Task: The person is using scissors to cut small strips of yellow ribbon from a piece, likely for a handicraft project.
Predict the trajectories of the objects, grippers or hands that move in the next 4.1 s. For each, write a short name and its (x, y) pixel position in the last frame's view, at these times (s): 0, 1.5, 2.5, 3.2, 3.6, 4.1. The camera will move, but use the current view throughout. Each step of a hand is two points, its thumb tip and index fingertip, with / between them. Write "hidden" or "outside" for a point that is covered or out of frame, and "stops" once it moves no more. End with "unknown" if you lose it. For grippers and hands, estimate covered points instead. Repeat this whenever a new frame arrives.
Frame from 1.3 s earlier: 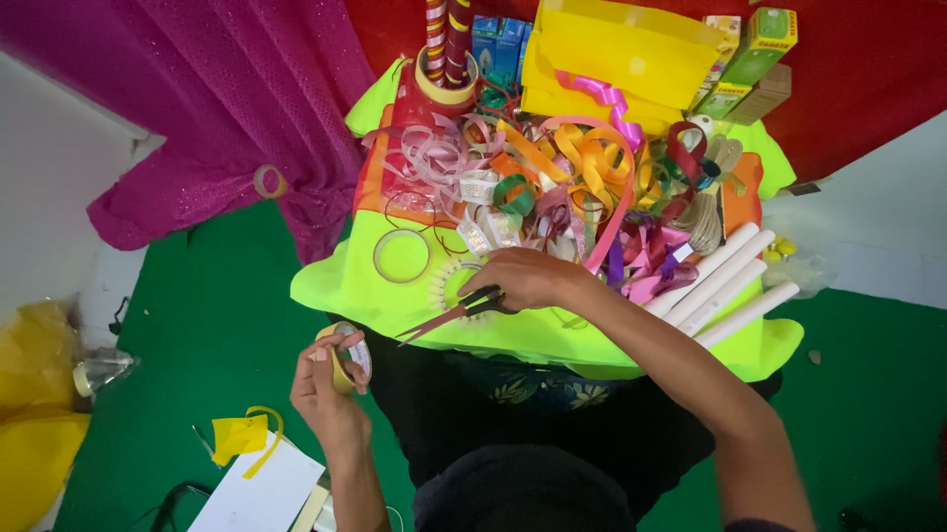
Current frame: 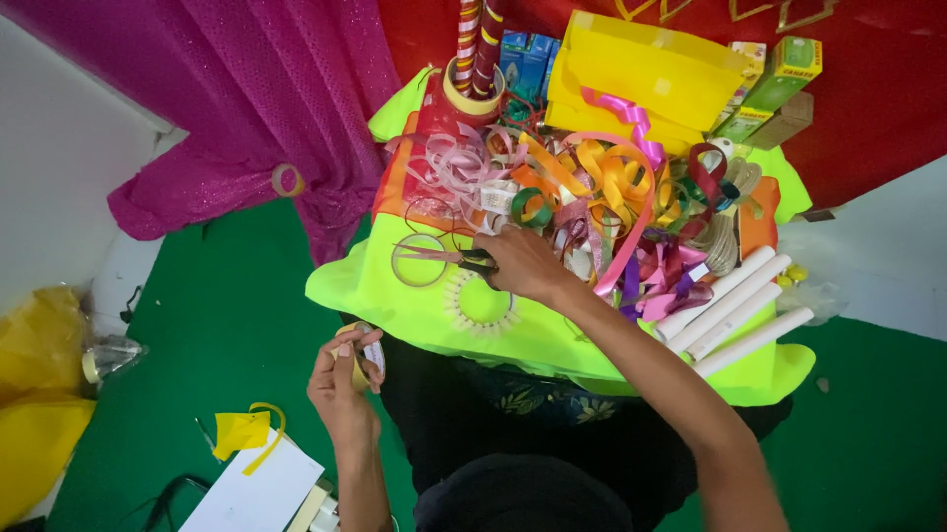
black-handled scissors: (456, 257) (530, 207) (617, 183) (502, 277) (587, 334) (603, 390)
yellow masking tape roll: (360, 356) (480, 318) (447, 214) (382, 342) (484, 394) (560, 413)
tape ring fringed with small strips: (481, 300) (494, 265) (566, 226) (492, 307) stops
left hand: (344, 347)/(355, 334) (515, 307)/(493, 294) (473, 214)/(463, 185) (378, 341)/(386, 308) (490, 401)/(503, 352) (562, 427)/(581, 384)
right hand: (492, 274)/(486, 259) (518, 250)/(538, 240) (612, 237)/(617, 211) (510, 303)/(519, 288) (547, 365)/(553, 340) (582, 407)/(592, 379)

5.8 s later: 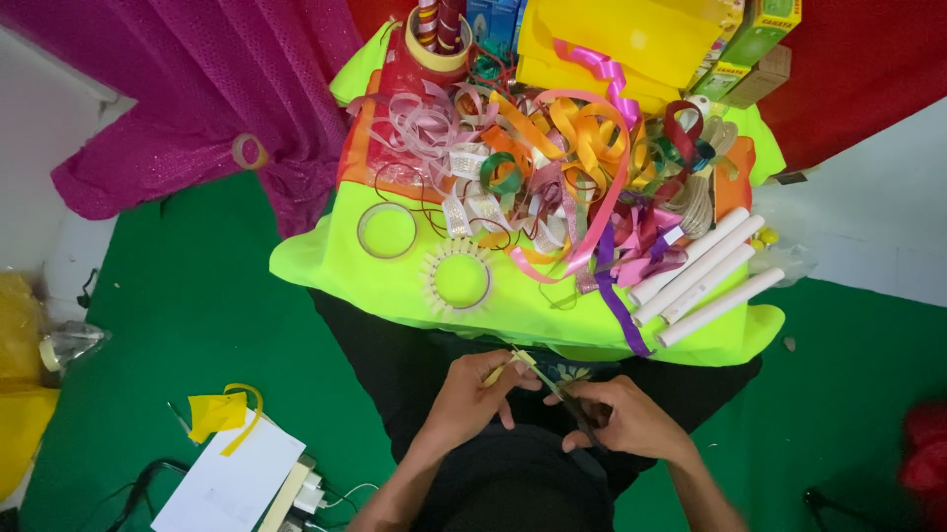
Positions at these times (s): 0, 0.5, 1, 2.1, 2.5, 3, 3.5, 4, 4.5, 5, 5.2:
black-handled scissors: (562, 396) (562, 394) (564, 392) (571, 395) (576, 352) (563, 340) (527, 326) (450, 289) (443, 289) (554, 354) (550, 360)
yellow masking tape roll: (499, 374) (497, 374) (496, 375) (464, 355) (468, 364) (451, 369) (421, 362) (355, 349) (365, 354) (502, 385) (520, 385)
left hand: (520, 367)/(533, 373) (519, 368)/(531, 378) (517, 371)/(527, 378) (498, 361)/(489, 342) (499, 365)/(489, 350) (480, 367)/(468, 355) (437, 373)/(440, 357) (359, 354)/(363, 337) (370, 358)/(374, 334) (500, 403)/(527, 359) (522, 401)/(543, 370)
right hand: (561, 448)/(547, 405) (561, 445)/(549, 407) (562, 441)/(551, 404) (552, 420)/(555, 390) (527, 373)/(536, 336) (517, 367)/(523, 330) (495, 352)/(493, 319) (462, 318)/(453, 291) (468, 313)/(455, 285) (527, 374)/(530, 345) (533, 375)/(540, 342)

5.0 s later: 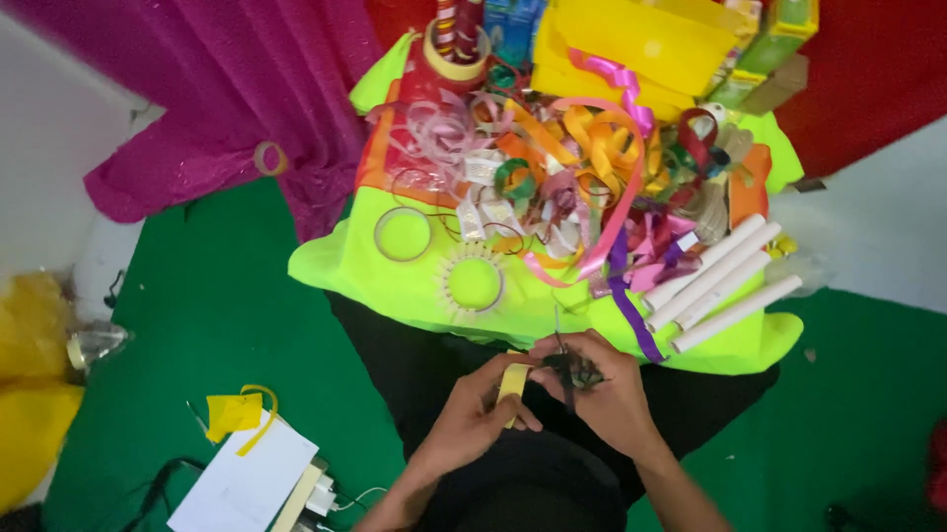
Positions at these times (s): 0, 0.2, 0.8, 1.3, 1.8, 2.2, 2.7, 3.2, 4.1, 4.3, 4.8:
black-handled scissors: (564, 359) (560, 364) (593, 358) (585, 404) (586, 412) (585, 412) (584, 410) (583, 409) (578, 411) (566, 416) (581, 354)
yellow masking tape roll: (512, 389) (529, 389) (537, 373) (524, 383) (519, 383) (518, 385) (517, 385) (518, 386) (496, 362) (486, 359) (477, 359)
left hand: (509, 407)/(537, 363) (532, 405)/(553, 375) (550, 395)/(570, 380) (544, 378)/(553, 388) (540, 376)/(551, 385) (541, 378)/(552, 387) (541, 379)/(553, 388) (542, 380)/(553, 387) (523, 381)/(521, 355) (518, 368)/(514, 343) (510, 367)/(501, 347)
right hand: (537, 378)/(540, 349) (543, 380)/(550, 346) (564, 385)/(572, 358) (578, 453)/(573, 406) (578, 456)/(570, 417) (577, 452)/(568, 417) (576, 446)/(570, 418) (580, 437)/(570, 417) (616, 435)/(585, 390) (578, 446)/(576, 401) (535, 378)/(543, 338)

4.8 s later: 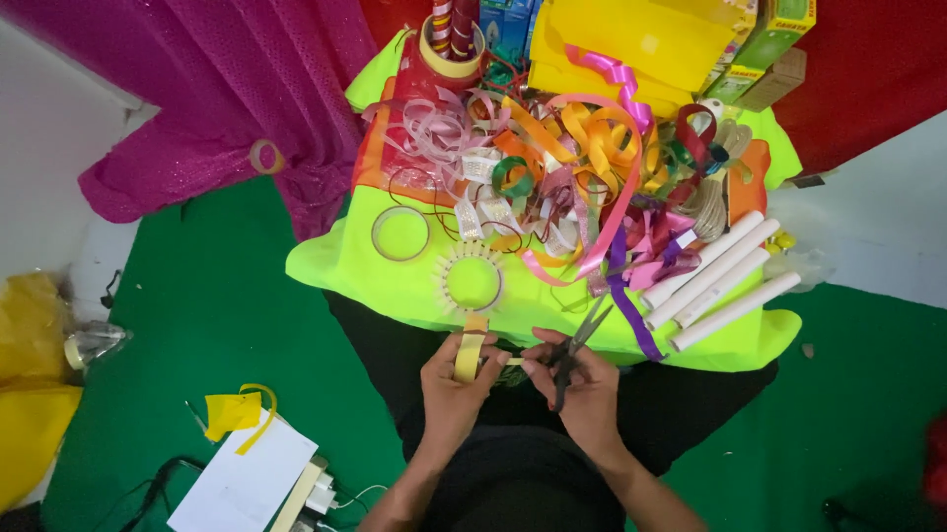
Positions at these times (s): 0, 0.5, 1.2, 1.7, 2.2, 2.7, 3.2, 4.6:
black-handled scissors: (574, 346) (482, 315) (451, 310) (518, 287) (542, 348) (565, 359) (585, 371) (575, 396)
yellow masking tape roll: (471, 352) (368, 337) (336, 341) (381, 348) (506, 377) (506, 359) (504, 367) (503, 374)
left hand: (504, 359)/(494, 340) (375, 328)/(378, 320) (328, 329)/(337, 319) (384, 362)/(390, 319) (504, 398)/(530, 367) (521, 375)/(536, 341) (521, 362)/(536, 373) (525, 366)/(540, 377)
right hand: (529, 370)/(536, 330) (505, 331)/(488, 306) (487, 315)/(455, 297) (510, 318)/(511, 280) (519, 368)/(522, 330) (536, 375)/(538, 343) (560, 415)/(558, 367) (568, 444)/(571, 420)

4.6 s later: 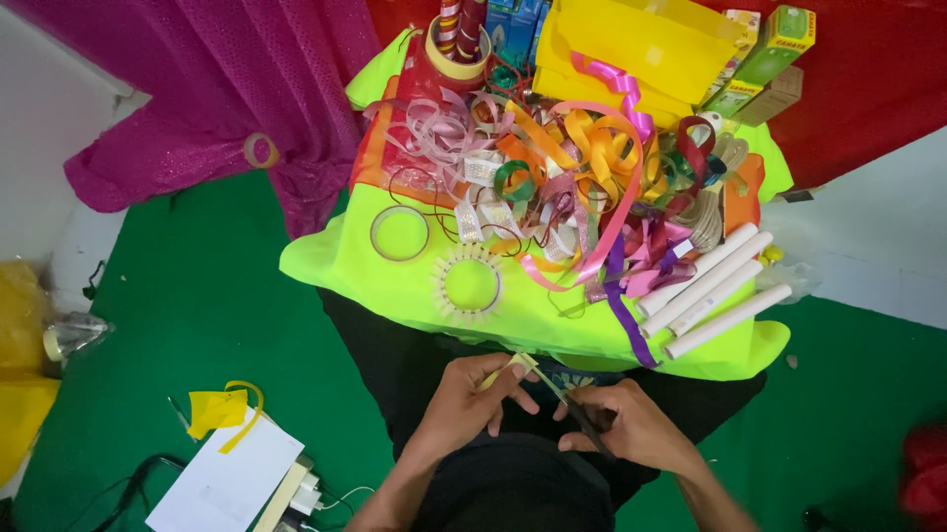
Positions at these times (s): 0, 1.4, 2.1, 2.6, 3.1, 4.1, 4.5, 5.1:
black-handled scissors: (567, 400) (565, 403) (600, 370) (571, 335) (465, 296) (545, 301) (559, 365) (588, 364)
yellow masking tape roll: (496, 377) (477, 358) (467, 353) (462, 362) (337, 332) (401, 356) (518, 387) (522, 386)
left hand: (518, 369)/(533, 380) (508, 374)/(512, 343) (500, 356)/(490, 329) (496, 364)/(488, 337) (332, 321)/(338, 309) (396, 365)/(416, 321) (518, 393)/(543, 358) (542, 380)/(555, 390)
right hand: (558, 448)/(562, 424) (576, 428)/(574, 392) (553, 391)/(560, 353) (523, 360)/(529, 325) (487, 313)/(473, 291) (520, 332)/(525, 308) (549, 383)/(545, 341) (558, 395)/(564, 354)

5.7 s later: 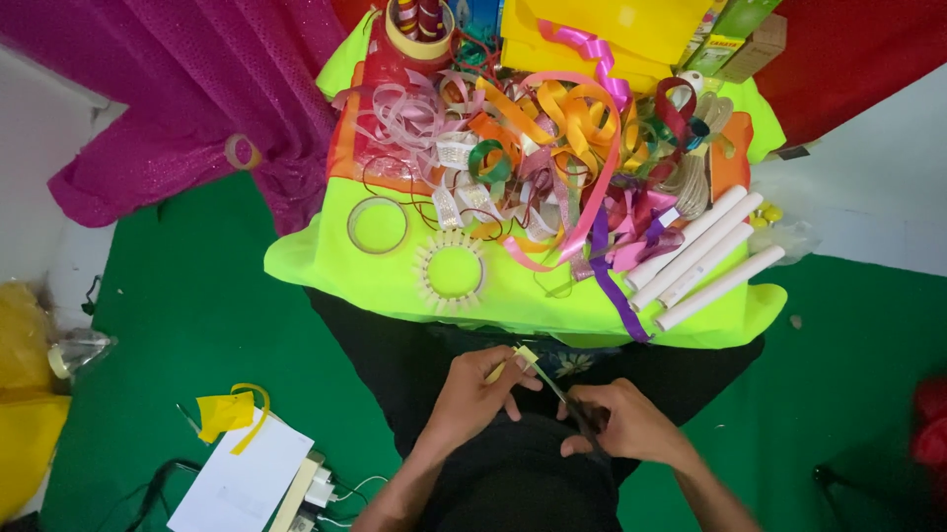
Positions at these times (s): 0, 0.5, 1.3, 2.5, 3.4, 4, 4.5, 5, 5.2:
black-handled scissors: (564, 398) (564, 397) (563, 398) (559, 400) (566, 326) (441, 296) (437, 296) (547, 336) (547, 352)
yellow masking tape roll: (500, 371) (499, 372) (499, 374) (476, 353) (455, 355) (324, 333) (327, 332) (483, 363) (513, 376)
left hand: (521, 361)/(529, 377) (521, 362)/(531, 374) (521, 366)/(530, 380) (504, 365)/(502, 345) (485, 356)/(475, 338) (311, 323)/(319, 312) (320, 323)/(327, 311) (479, 380)/(499, 334) (512, 387)/(535, 357)
right hand: (562, 455)/(565, 425) (559, 448)/(560, 422) (558, 444)/(567, 430) (571, 421)/(578, 394) (518, 345)/(523, 314) (494, 289)/(460, 283) (491, 287)/(458, 279) (522, 360)/(518, 323) (536, 367)/(533, 328)

